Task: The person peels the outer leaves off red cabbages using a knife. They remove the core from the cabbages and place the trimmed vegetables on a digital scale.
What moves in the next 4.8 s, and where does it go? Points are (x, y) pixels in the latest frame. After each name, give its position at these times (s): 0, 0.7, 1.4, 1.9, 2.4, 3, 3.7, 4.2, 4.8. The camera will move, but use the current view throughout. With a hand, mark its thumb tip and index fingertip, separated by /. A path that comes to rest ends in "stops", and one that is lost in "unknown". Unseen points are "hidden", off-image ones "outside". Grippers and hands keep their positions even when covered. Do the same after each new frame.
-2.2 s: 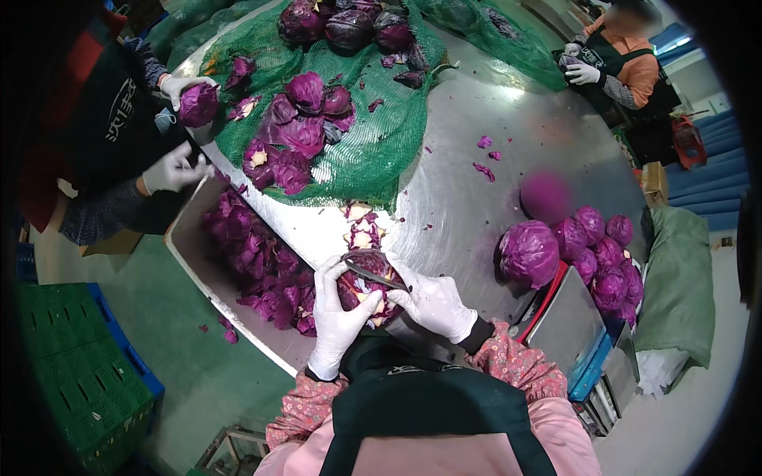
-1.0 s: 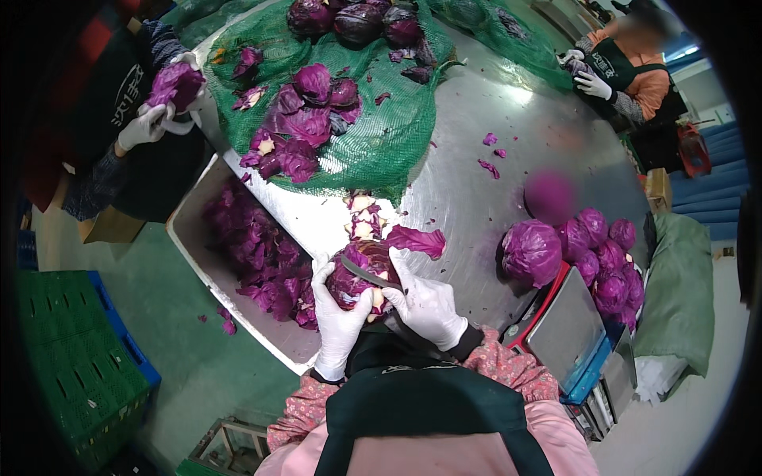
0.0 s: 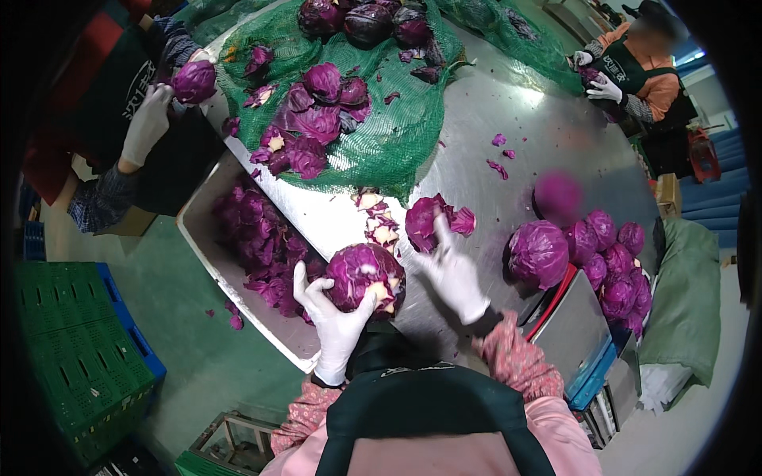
red cabbage: (364, 281) (365, 289) (368, 285) (372, 286) (376, 291) (384, 283) (371, 292) (377, 295) (383, 287)
knife: hidden hidden (413, 229) (382, 282) (411, 229) (393, 284) (431, 219) (389, 277) (399, 295)
left hand: (372, 292)/(328, 278) (368, 306)/(341, 270) (371, 296)/(338, 265) (383, 303)/(339, 266) (381, 306)/(358, 268) (393, 294)/(358, 265) (369, 301)/(334, 271) (383, 307)/(351, 277) (394, 313)/(352, 264)
right hand: (415, 256)/(435, 224) (399, 232)/(408, 226) (417, 238)/(424, 230) (392, 299)/(414, 268) (403, 238)/(414, 237) (401, 297)/(419, 256) (429, 233)/(441, 228) (393, 297)/(393, 279) (402, 307)/(416, 266)

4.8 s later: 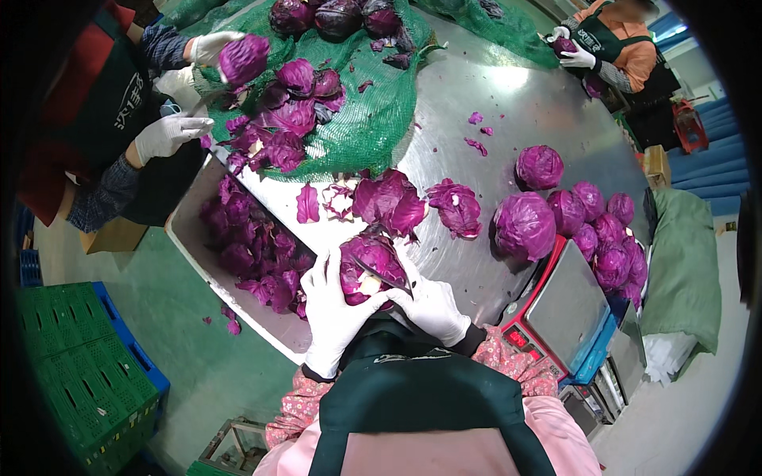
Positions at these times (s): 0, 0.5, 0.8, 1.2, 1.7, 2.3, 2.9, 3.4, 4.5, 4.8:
red cabbage: (369, 271) (372, 271) (368, 274) (364, 275) (349, 280) (349, 278) (350, 270) (355, 268) (386, 267) (384, 271)
knife: (386, 278) (400, 257) (412, 240) (406, 216) (380, 253) (392, 244) (404, 234) (394, 242) (425, 219) (403, 263)
left hand: (383, 297)/(336, 250) (387, 294)/(339, 253) (381, 294)/(335, 255) (363, 298)/(330, 251) (359, 282)/(314, 256) (331, 273)/(310, 265) (328, 254)/(323, 234) (340, 254)/(333, 233) (386, 294)/(367, 239) (402, 294)/(371, 242)
right hand: (390, 290)/(401, 248) (401, 273)/(403, 250) (392, 264)/(401, 233) (413, 231)/(421, 218) (376, 275)/(381, 250) (360, 293)/(378, 252) (386, 276)/(385, 248) (380, 279)/(385, 246) (419, 233)/(417, 212) (404, 289)/(416, 259)

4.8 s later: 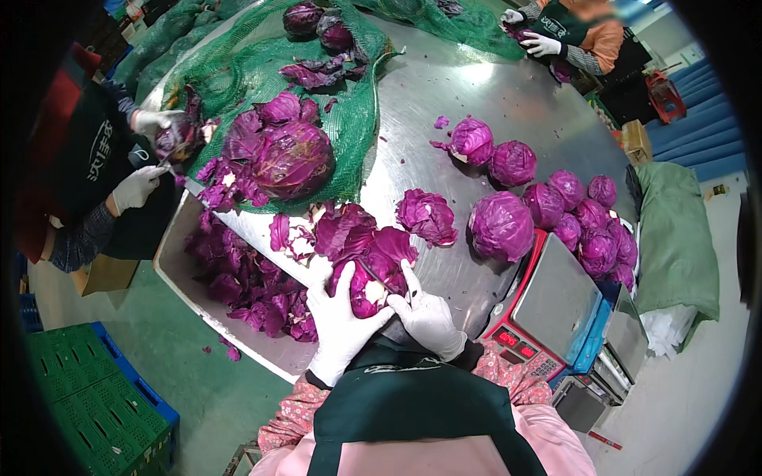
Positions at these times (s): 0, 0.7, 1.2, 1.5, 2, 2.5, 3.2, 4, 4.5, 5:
red cabbage: (363, 289) (382, 288) (362, 299) (363, 304) (368, 302) (370, 312) (379, 302) (378, 304) (354, 307) (358, 301)
knife: (381, 280) (395, 245) (403, 225) (375, 277) (379, 277) (390, 234) (408, 293) (360, 245) (375, 310) (368, 304)
left hand: (385, 309)/(346, 263) (407, 312)/(373, 264) (382, 323)/(329, 289) (382, 331)/(334, 285) (386, 323)/(351, 289) (384, 343)/(350, 300) (391, 323)/(354, 291) (393, 334)/(383, 303) (381, 330)/(330, 282) (382, 323)/(335, 280)
right hand: (385, 305)/(394, 274) (413, 282)/(411, 268) (396, 242)/(419, 217) (386, 293)/(389, 265) (398, 292)/(392, 283) (399, 247)/(401, 241) (421, 299)/(430, 266) (372, 257)/(369, 246) (373, 321)/(387, 272) (378, 306)/(386, 276)

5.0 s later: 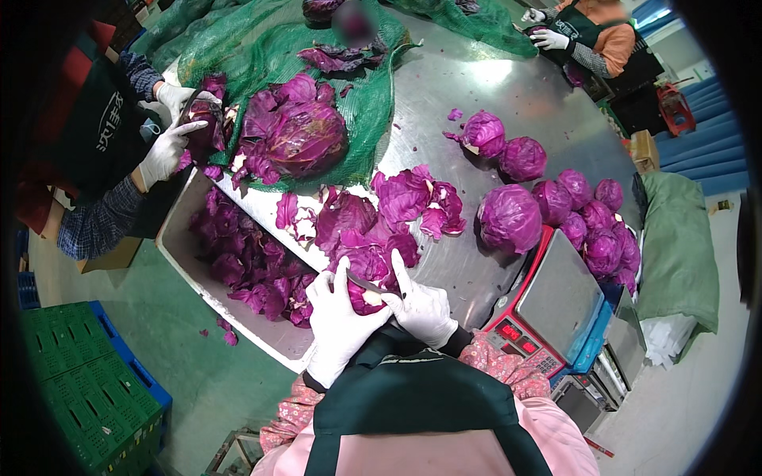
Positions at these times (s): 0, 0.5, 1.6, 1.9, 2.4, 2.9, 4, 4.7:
red cabbage: (363, 283) (366, 278) (351, 269) (349, 283) (363, 290) (361, 300) (329, 308) (367, 277)
knife: (374, 287) (397, 261) (386, 270) (417, 220) (391, 248) (374, 260) (408, 251) (415, 251)
left hand: (387, 308)/(342, 260) (381, 307)/(334, 258) (360, 270)/(328, 238) (361, 293)/(325, 246) (379, 310)/(332, 264) (377, 328)/(338, 278) (280, 298)/(316, 278) (381, 311)/(333, 287)
right hand: (383, 289)/(393, 260) (378, 281)/(390, 241) (385, 283)/(384, 244) (416, 244)/(421, 214) (407, 261)/(408, 251) (382, 275)/(386, 262) (362, 302)/(358, 279) (405, 266)/(399, 270)

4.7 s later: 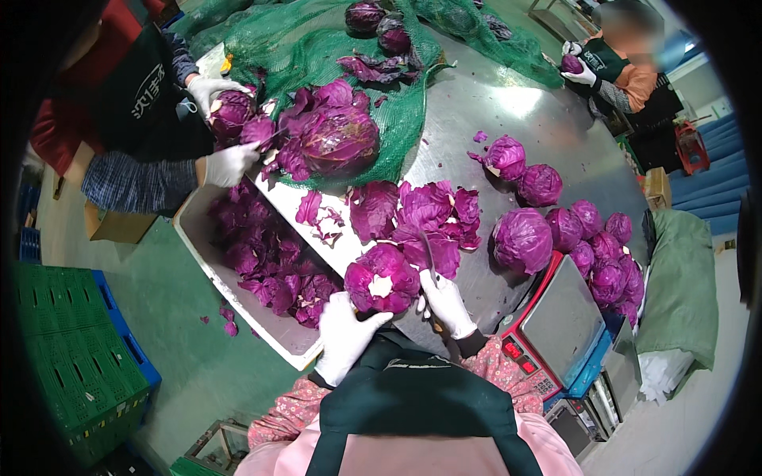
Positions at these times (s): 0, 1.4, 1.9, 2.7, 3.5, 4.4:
red cabbage: (382, 281) (395, 282) (388, 290) (396, 286) (381, 303) (362, 269)
knife: (431, 262) hidden (420, 292) (424, 309) (441, 228) hidden
left hand: (392, 315)/(348, 286) (401, 312)/(364, 265) (399, 307)/(359, 268) (406, 306)/(368, 262) (381, 326)/(350, 275) (367, 296)/(322, 244)
right hand: (420, 275)/(413, 279) (443, 246)/(443, 249) (431, 303)/(441, 257) (434, 322)/(443, 283) (433, 247)/(445, 225) (414, 276)/(419, 244)

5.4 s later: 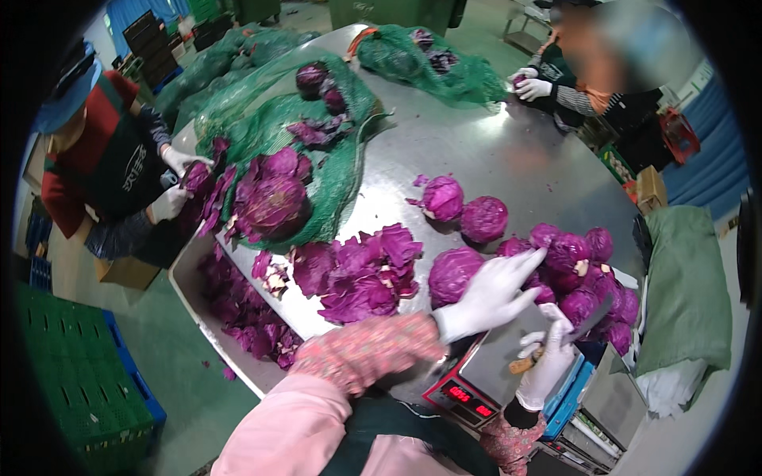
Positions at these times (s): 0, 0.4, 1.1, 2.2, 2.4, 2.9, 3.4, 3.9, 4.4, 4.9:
knife: (577, 331) (407, 219) hidden (341, 325) (332, 317) (333, 305) (335, 297) (345, 259) (320, 309) (366, 253)
large red cabbage with yellow-streaked leaves: (276, 207) (276, 207) (292, 205) (298, 324) (302, 322) (291, 315) (288, 315) (303, 309) (307, 317) (299, 316)
bunch of loose red cabbage leaves: (358, 274) (352, 270) (234, 310) stops
left hand: (528, 296)/(532, 251) (400, 318)/(400, 295) (267, 223)/(272, 232) (282, 322)/(269, 297) (280, 314)/(269, 293) (295, 317)/(267, 290) (294, 317)/(269, 288) (296, 311)/(277, 293) (316, 322)/(288, 293) (299, 330)/(269, 303)
right hand: (555, 319)/(545, 308) (397, 233)/(400, 227) (307, 173)/(313, 184) (345, 343)/(345, 330) (345, 335)/(341, 320) (335, 326)/(335, 321) (349, 320)/(350, 309) (345, 281)/(345, 271) (326, 321)/(335, 291) (366, 264)/(378, 252)

